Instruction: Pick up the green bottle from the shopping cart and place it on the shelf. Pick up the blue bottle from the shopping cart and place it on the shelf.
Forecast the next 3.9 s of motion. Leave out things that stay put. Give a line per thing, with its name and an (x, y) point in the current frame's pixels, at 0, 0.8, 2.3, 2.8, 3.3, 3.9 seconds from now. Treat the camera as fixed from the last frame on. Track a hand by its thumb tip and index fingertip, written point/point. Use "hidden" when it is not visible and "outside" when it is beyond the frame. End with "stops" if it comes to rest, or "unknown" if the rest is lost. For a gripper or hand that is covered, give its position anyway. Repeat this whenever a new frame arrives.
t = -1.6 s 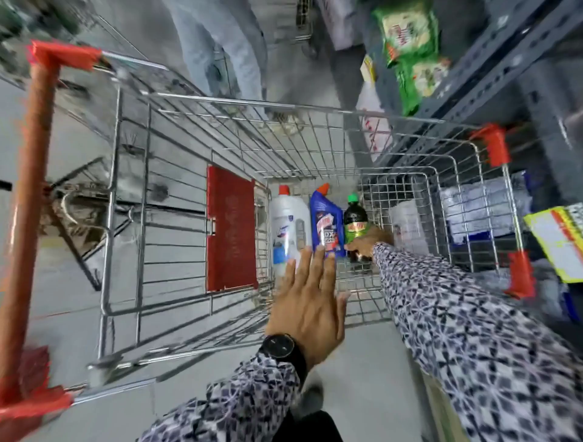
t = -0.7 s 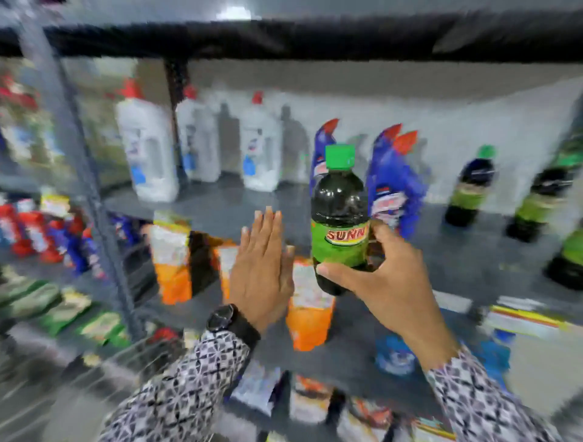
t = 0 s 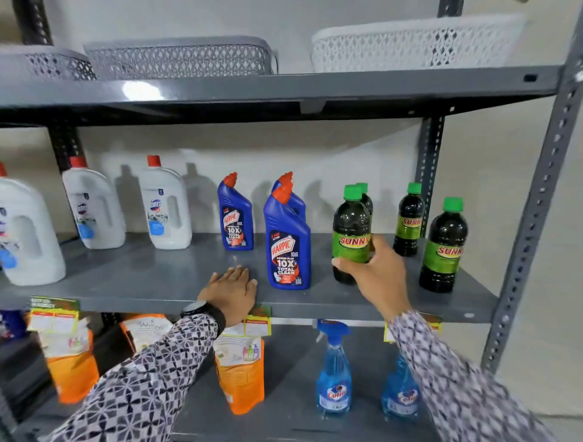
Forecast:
blue Harpic bottle: hidden hidden outside (140, 363) (210, 283) (220, 233)
left hand: (251, 280)/(244, 268) (179, 353)/(172, 322) outside (96, 407)/(109, 383) (176, 316)/(184, 288) (203, 250)/(204, 235)
right hand: (335, 263)/(353, 243) (249, 332)/(257, 290) outside (131, 421)/(134, 390) (209, 333)/(216, 303) (218, 257)/(229, 242)

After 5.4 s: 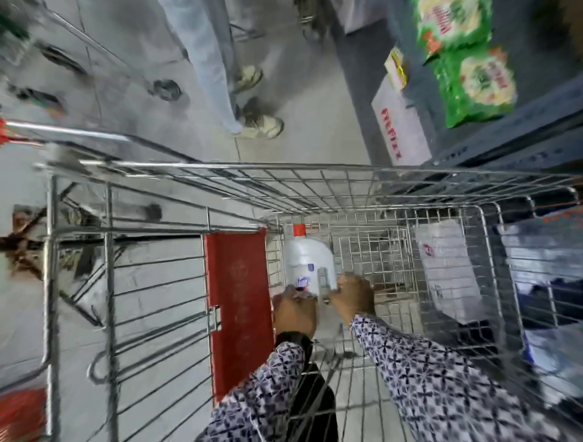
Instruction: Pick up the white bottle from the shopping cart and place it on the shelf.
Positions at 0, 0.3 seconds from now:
white Domex bottle: (310, 278) (328, 302)
right hand: (327, 290)/(333, 294) (339, 300)/(351, 311)

